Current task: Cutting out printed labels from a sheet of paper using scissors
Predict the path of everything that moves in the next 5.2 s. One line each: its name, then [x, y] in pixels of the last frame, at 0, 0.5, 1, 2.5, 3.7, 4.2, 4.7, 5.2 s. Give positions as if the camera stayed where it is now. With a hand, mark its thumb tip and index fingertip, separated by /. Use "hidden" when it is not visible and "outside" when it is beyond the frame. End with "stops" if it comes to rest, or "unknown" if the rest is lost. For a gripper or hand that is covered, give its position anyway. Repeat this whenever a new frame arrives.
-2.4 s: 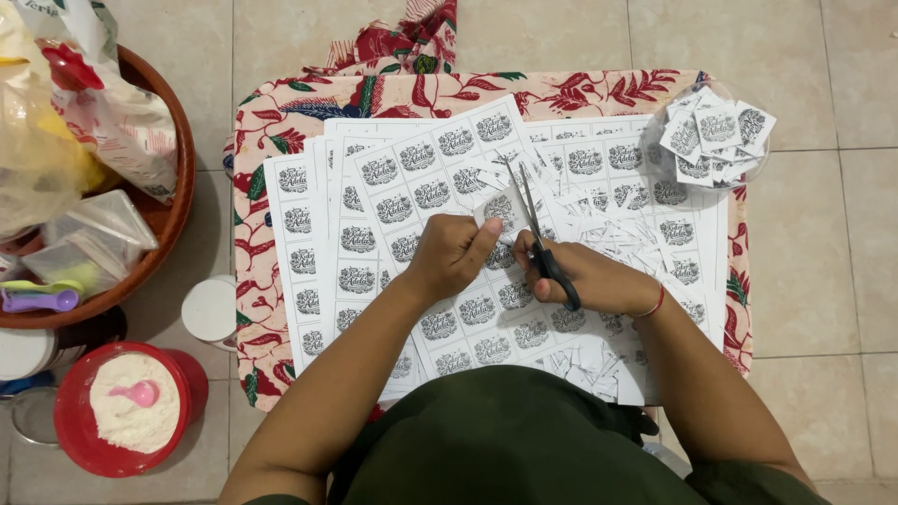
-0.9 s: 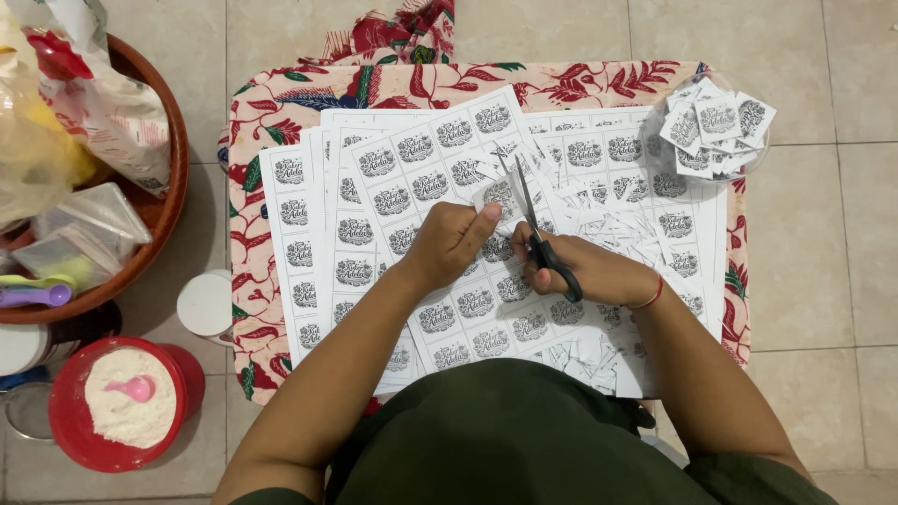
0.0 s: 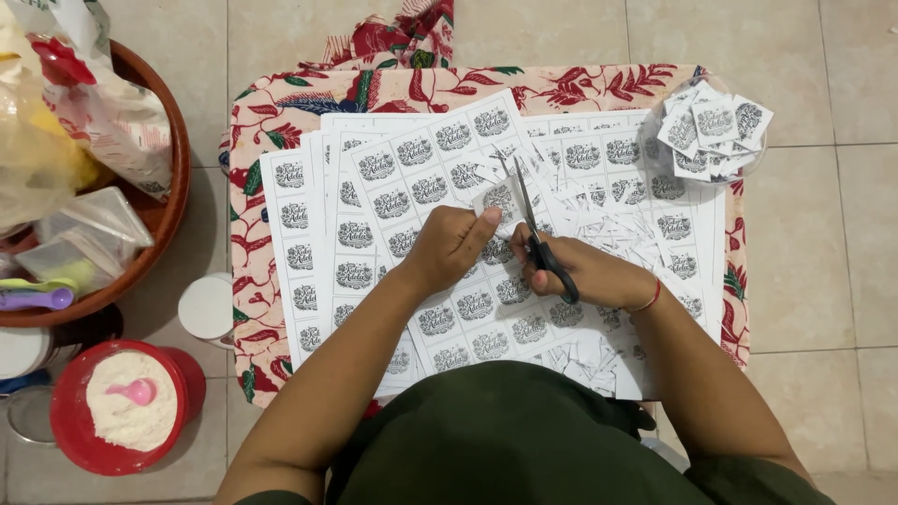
black-handled scissors: [533, 231] [532, 229] [531, 228] [535, 224] [535, 151] [571, 142] [620, 157] [596, 174]
small printed paper label: [497, 201] [496, 199] [495, 196] [494, 197] [497, 175] [528, 175] [537, 192] [507, 209]
left hand: [495, 212]/[469, 256] [492, 210]/[469, 257] [492, 206]/[469, 255] [490, 208]/[467, 257] [533, 262]/[506, 283] [524, 253]/[502, 273] [524, 251]/[502, 266] [513, 234]/[488, 262]
right hand: [521, 275]/[507, 262] [516, 275]/[510, 264] [514, 274]/[509, 261] [510, 267]/[519, 273] [527, 193]/[545, 160] [544, 190]/[549, 177] [552, 189]/[555, 189] [526, 216]/[525, 212]

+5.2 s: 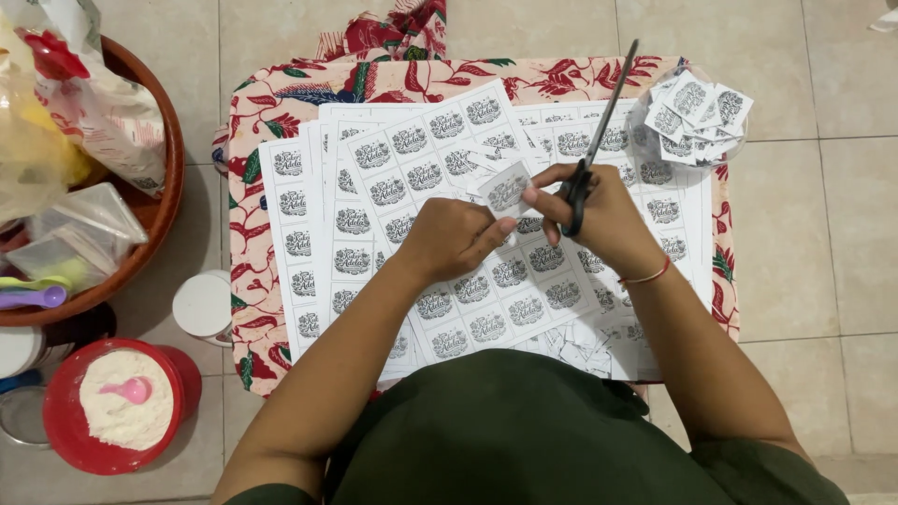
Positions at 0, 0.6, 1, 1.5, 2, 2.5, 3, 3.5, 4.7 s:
black-handled scissors: [591, 154] [595, 187] [586, 181] [520, 223] [520, 221] [520, 220] [519, 219] [518, 217] [573, 188]
small printed paper label: [505, 191] [511, 221] [499, 199] [486, 185] [485, 185] [486, 184] [485, 184] [483, 185] [509, 194]
left hand: [511, 215]/[486, 246] [506, 234]/[472, 260] [503, 202]/[468, 247] [494, 194]/[466, 243] [489, 196]/[468, 243] [490, 195]/[466, 242] [485, 194]/[472, 241] [487, 194]/[472, 242] [504, 208]/[472, 249]
right hand: [524, 197]/[523, 194] [530, 213]/[525, 206] [517, 210]/[517, 208] [509, 265]/[497, 243] [508, 260]/[496, 249] [502, 264]/[502, 253] [500, 262]/[507, 251] [499, 265]/[509, 256] [514, 219]/[515, 218]

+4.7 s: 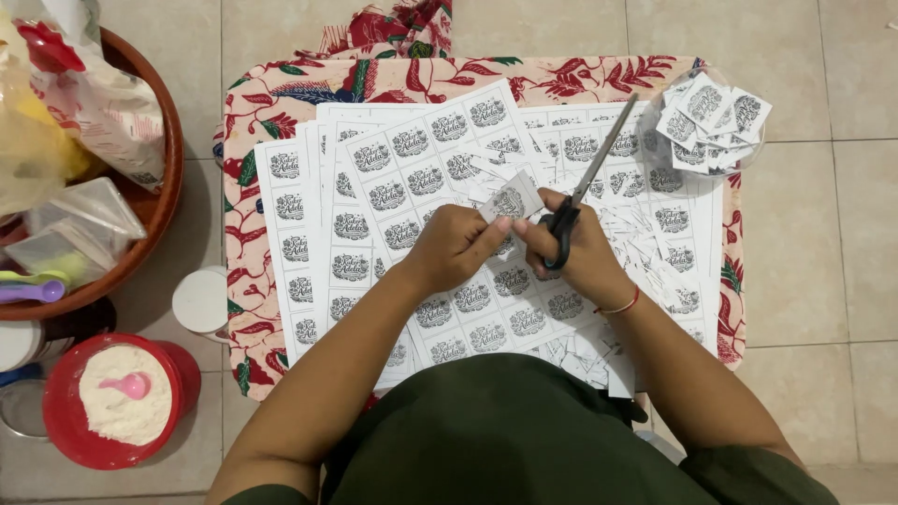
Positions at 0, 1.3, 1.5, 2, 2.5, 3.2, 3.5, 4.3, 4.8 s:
black-handled scissors: [578, 196] [528, 227] [528, 227] [527, 226] [527, 227] [526, 222] [527, 220] [571, 197] [563, 198]
small printed paper label: [511, 202] [488, 189] [488, 189] [488, 189] [488, 189] [488, 188] [487, 185] [518, 208] [518, 208]
left hand: [505, 217]/[471, 258] [484, 201]/[461, 247] [484, 200]/[461, 245] [484, 199]/[461, 245] [486, 198]/[463, 245] [483, 198]/[464, 246] [484, 198]/[463, 246] [510, 215]/[482, 256] [510, 217]/[479, 256]
right hand: [516, 228]/[517, 226] [513, 273]/[505, 256] [511, 270]/[501, 254] [510, 269]/[506, 258] [508, 269]/[505, 258] [508, 270]/[505, 252] [505, 271]/[502, 258] [517, 225]/[523, 221] [514, 224]/[513, 222]

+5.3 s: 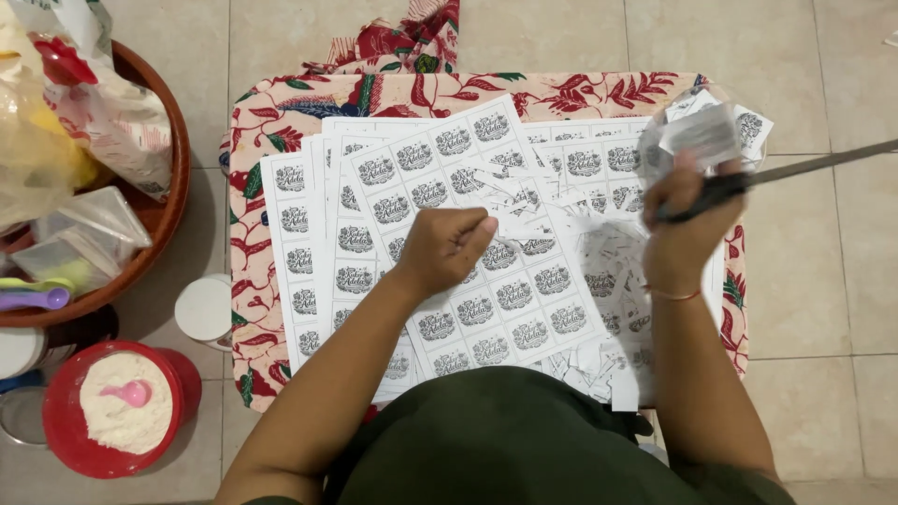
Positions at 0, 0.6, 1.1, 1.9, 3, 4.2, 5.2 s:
black-handled scissors: [755, 178] [749, 169] [664, 160] [639, 166] [599, 178] [780, 163] [585, 198]
sheet of printed labels: [471, 245] [471, 245] [471, 245] [471, 245] [474, 245] [602, 185] [407, 101]
left hand: [494, 223]/[470, 254] [445, 176]/[430, 216] [450, 177]/[438, 222] [454, 177]/[441, 222] [456, 179]/[443, 222] [458, 205]/[442, 234] [418, 184]/[435, 200]
right hand: [701, 166]/[699, 175] [696, 140]/[696, 157] [600, 159]/[607, 167] [579, 167]/[586, 176] [545, 205]/[551, 210] [701, 151]/[709, 164] [526, 224]/[518, 211]

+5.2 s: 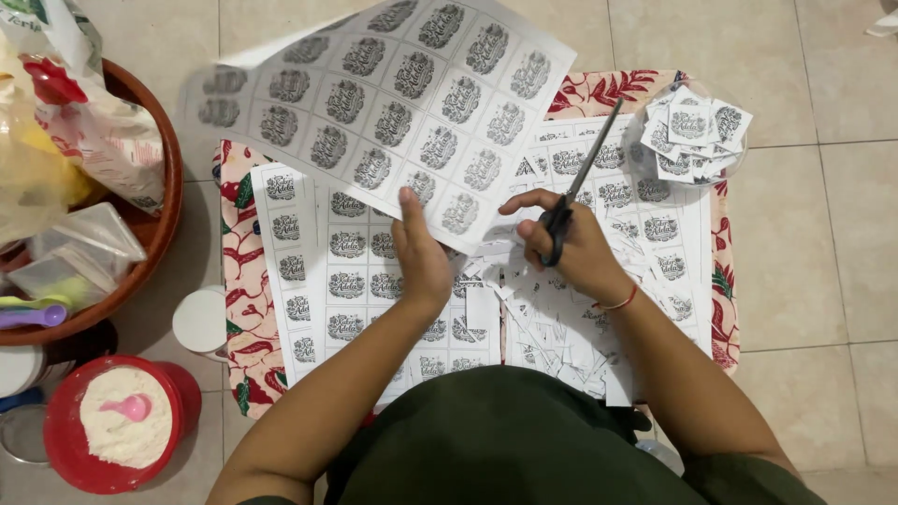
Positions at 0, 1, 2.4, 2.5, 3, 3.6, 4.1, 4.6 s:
black-handled scissors: [571, 196] [634, 166] [472, 315] [472, 317] [473, 301] [617, 260] [646, 164] [648, 104]
sheet of printed labels: [390, 107] [421, 115] [271, 169] [278, 167] [290, 169] [299, 169] [382, 151] [434, 113]
left hand: [404, 188]/[424, 204] [483, 214]/[482, 238] [398, 168]/[428, 211] [400, 169]/[432, 204] [394, 167]/[412, 219] [401, 169]/[417, 220] [465, 198]/[465, 242] [474, 217]/[477, 215]
right hand: [513, 225]/[506, 212] [568, 185]/[575, 192] [479, 342]/[491, 285] [484, 340]/[486, 289] [510, 330]/[490, 296] [561, 266]/[584, 240] [573, 188]/[593, 174] [575, 114]/[615, 103]

